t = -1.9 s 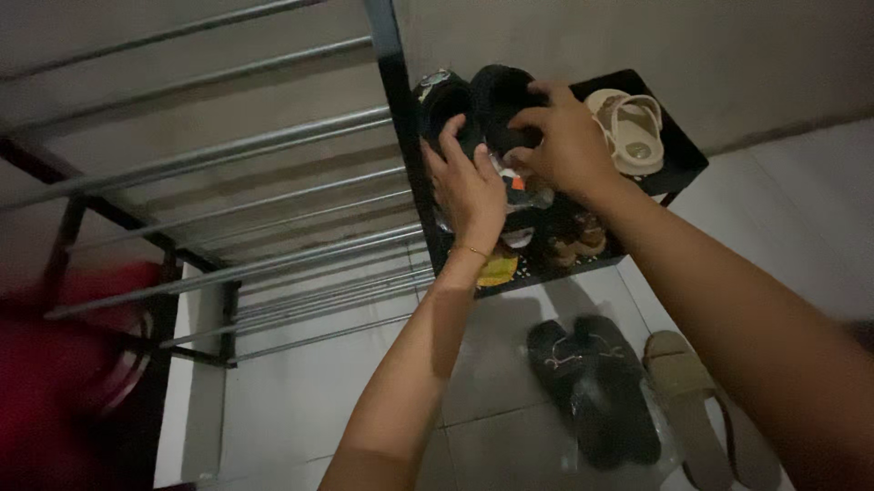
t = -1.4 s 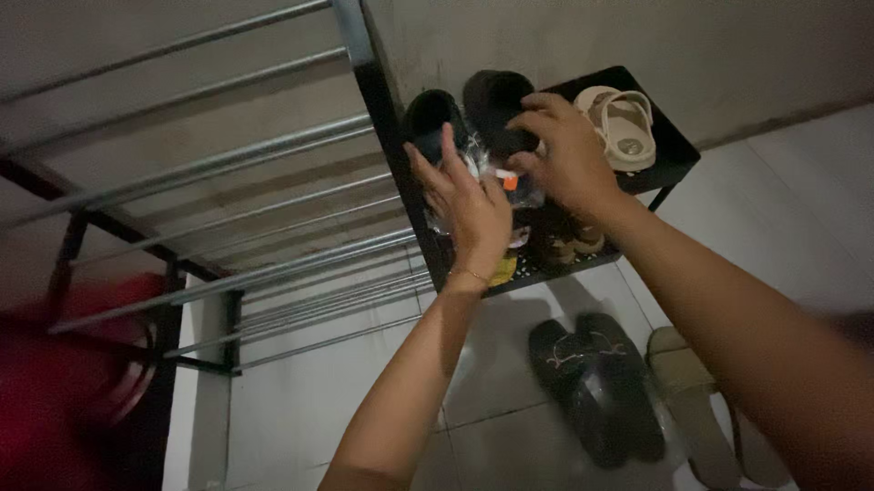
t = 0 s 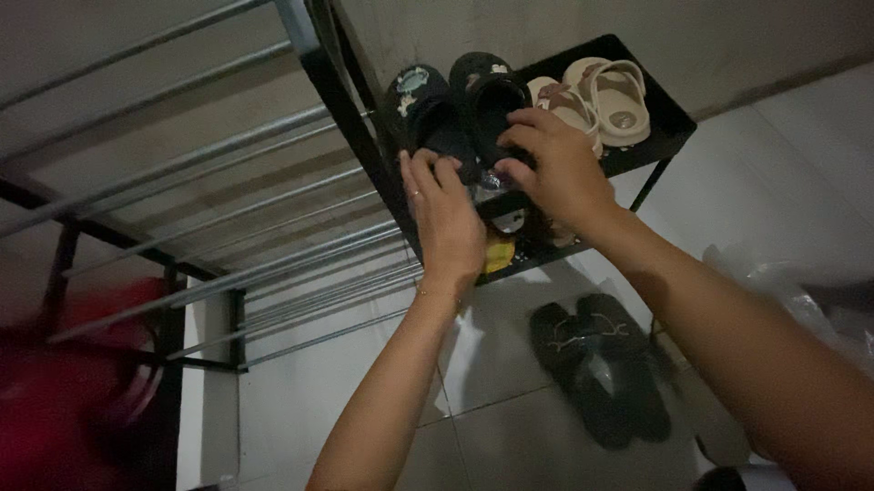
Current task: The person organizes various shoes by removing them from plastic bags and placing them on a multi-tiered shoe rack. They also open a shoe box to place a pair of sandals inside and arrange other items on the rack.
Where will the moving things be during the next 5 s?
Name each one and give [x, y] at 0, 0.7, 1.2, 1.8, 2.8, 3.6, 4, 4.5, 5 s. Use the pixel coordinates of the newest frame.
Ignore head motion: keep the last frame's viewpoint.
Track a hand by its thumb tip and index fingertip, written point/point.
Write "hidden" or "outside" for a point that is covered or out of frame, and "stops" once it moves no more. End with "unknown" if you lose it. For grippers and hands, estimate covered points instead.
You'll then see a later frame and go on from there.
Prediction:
small black clog: [432, 120] [488, 155] [488, 155] [488, 155] [488, 155] hidden hidden hidden hidden
small black clog: [492, 106] [590, 101] [590, 101] [590, 101] [590, 101] hidden hidden hidden hidden
pair of black slides with white straps: hidden outside outside outside [688, 396] [369, 269] [363, 267] [364, 261] [364, 237]
left hand: [460, 205]/[452, 163] [649, 292]/[651, 203] outside/[779, 455] [711, 459]/[738, 456] outside/[585, 419] [332, 300]/[330, 296] [348, 306]/[330, 285] [355, 295]/[331, 279] [461, 355]/[462, 313]
right hand: [504, 171]/[509, 141] [692, 257]/[701, 201] outside outside [727, 400]/[722, 391] [373, 268]/[392, 263] [374, 317]/[366, 275] [380, 295]/[365, 266] [482, 341]/[483, 313]

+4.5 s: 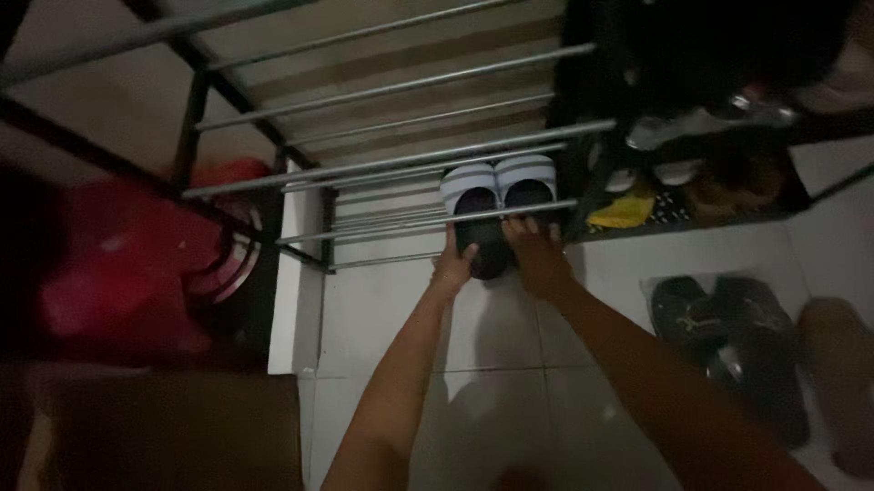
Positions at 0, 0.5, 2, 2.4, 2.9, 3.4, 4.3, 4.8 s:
left hand: [474, 247]/[445, 222] [648, 371]/[652, 315] outside outside outside outside outside outside
right hand: [513, 256]/[503, 219] [675, 358]/[683, 322] outside outside outside outside outside outside

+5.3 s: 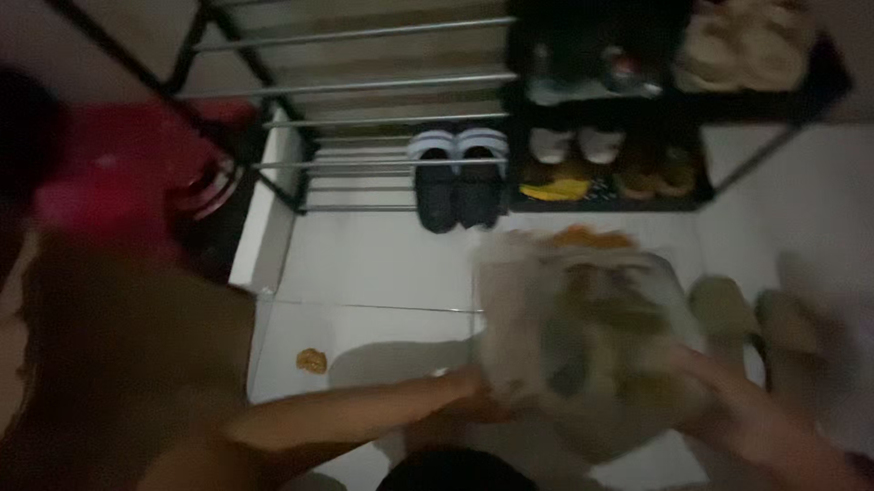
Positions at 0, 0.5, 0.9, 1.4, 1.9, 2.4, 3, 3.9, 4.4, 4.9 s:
gold sandals in frosted bag with orange strip: [587, 334] [370, 237] [350, 205] [362, 185] [364, 156] [368, 157] [355, 173] stops
left hand: [507, 387]/[514, 377] [349, 284]/[353, 277] [329, 245]/[322, 230] [338, 225]/[342, 226] [345, 181]/[320, 196] [362, 183]/[335, 204] [388, 208]/[345, 220] outside outside outside/[845, 357]
right hand: [646, 396]/[641, 376] [399, 247]/[436, 225] [367, 222]/[397, 218] [388, 197]/[413, 181] [389, 168]/[405, 169] [384, 189]/[400, 166] [420, 214]/[432, 179] outside outside unknown

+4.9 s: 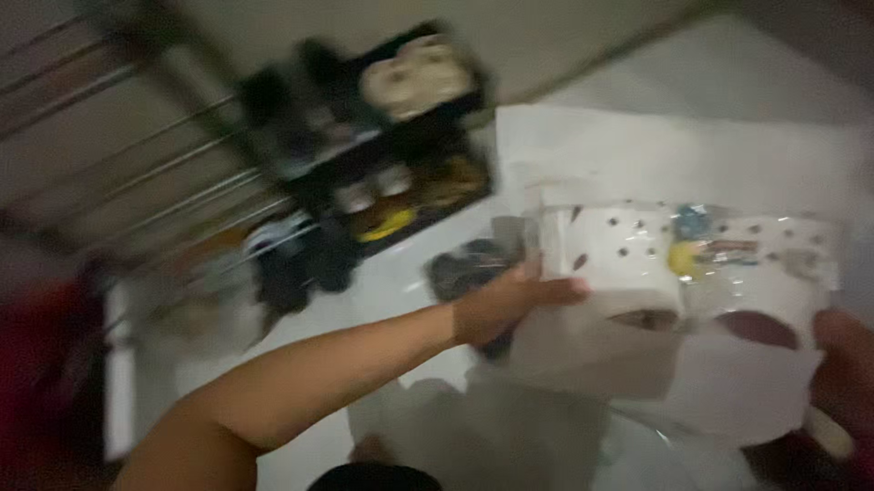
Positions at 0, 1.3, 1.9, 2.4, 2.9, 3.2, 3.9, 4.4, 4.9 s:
white clogs in white plastic bag: [676, 273] [137, 292] [90, 307] [98, 300] stops
black sandals in clear plastic bag: [471, 280] [471, 280] [471, 280] [471, 280] [471, 280] [457, 285] [464, 318] [284, 336] [246, 228]
left hand: [581, 291]/[574, 261] [163, 311]/[113, 287] [121, 339]/[76, 327] [190, 331]/[150, 306] [424, 378]/[454, 350] [495, 334]/[475, 305] [468, 349]/[470, 353] [270, 359]/[297, 359] [239, 269]/[210, 269]

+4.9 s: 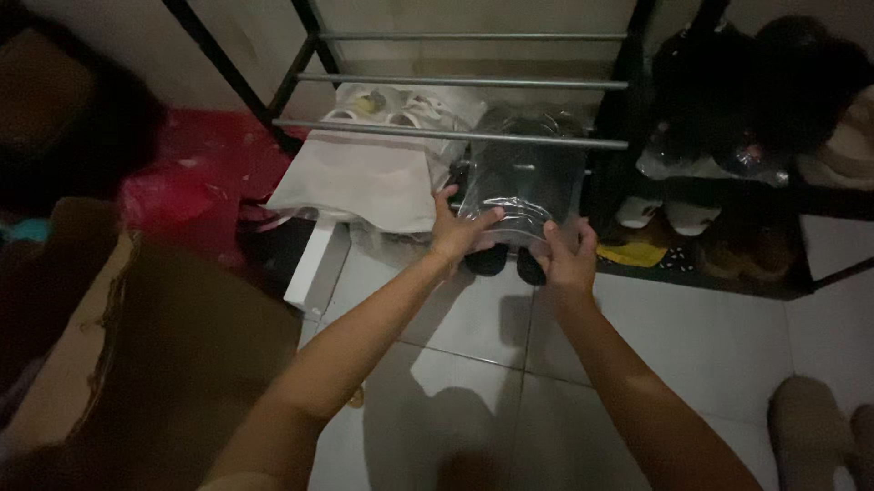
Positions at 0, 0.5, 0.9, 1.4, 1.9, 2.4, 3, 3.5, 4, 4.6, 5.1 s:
black studded pointed shoe: outside outside outside outside outside outside outside outside outside [723, 379] [484, 93]
black studded pointed shoe: outside outside outside outside outside outside outside outside outside outside [540, 76]
left hand: [497, 218]/[462, 192] [507, 220]/[478, 195] [695, 412]/[695, 330] outside outside outside outside outside outside [696, 429]/[711, 432] [494, 124]/[513, 133]
right hand: [547, 224]/[574, 218] [550, 229]/[570, 225] outside outside outside outside outside outside outside outside [526, 167]/[527, 133]

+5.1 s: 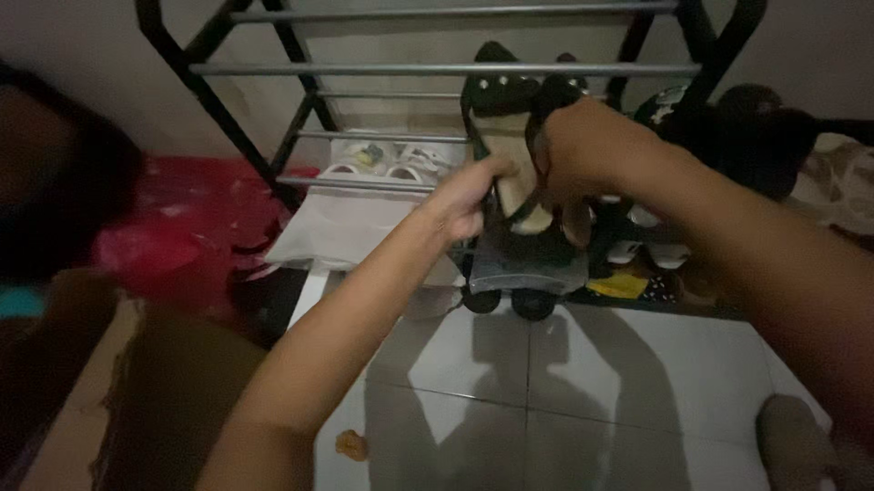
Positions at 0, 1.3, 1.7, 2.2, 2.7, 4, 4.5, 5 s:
black studded pointed shoe: [503, 136] [532, 139] stops
black studded pointed shoe: [563, 123] [599, 143] stops
beige slide sandal: [795, 443] [795, 443] [795, 443] [764, 448] [718, 457] [768, 484] stops
beige slide sandal: [873, 485] [873, 485] [873, 485] [854, 481] outside stops
left hand: [514, 166]/[530, 172] [534, 109]/[499, 86] outside/[840, 479] outside/[720, 481] outside outside outside outside
right hand: [554, 209]/[550, 174] [610, 216]/[614, 161] outside outside outside outside outside outside

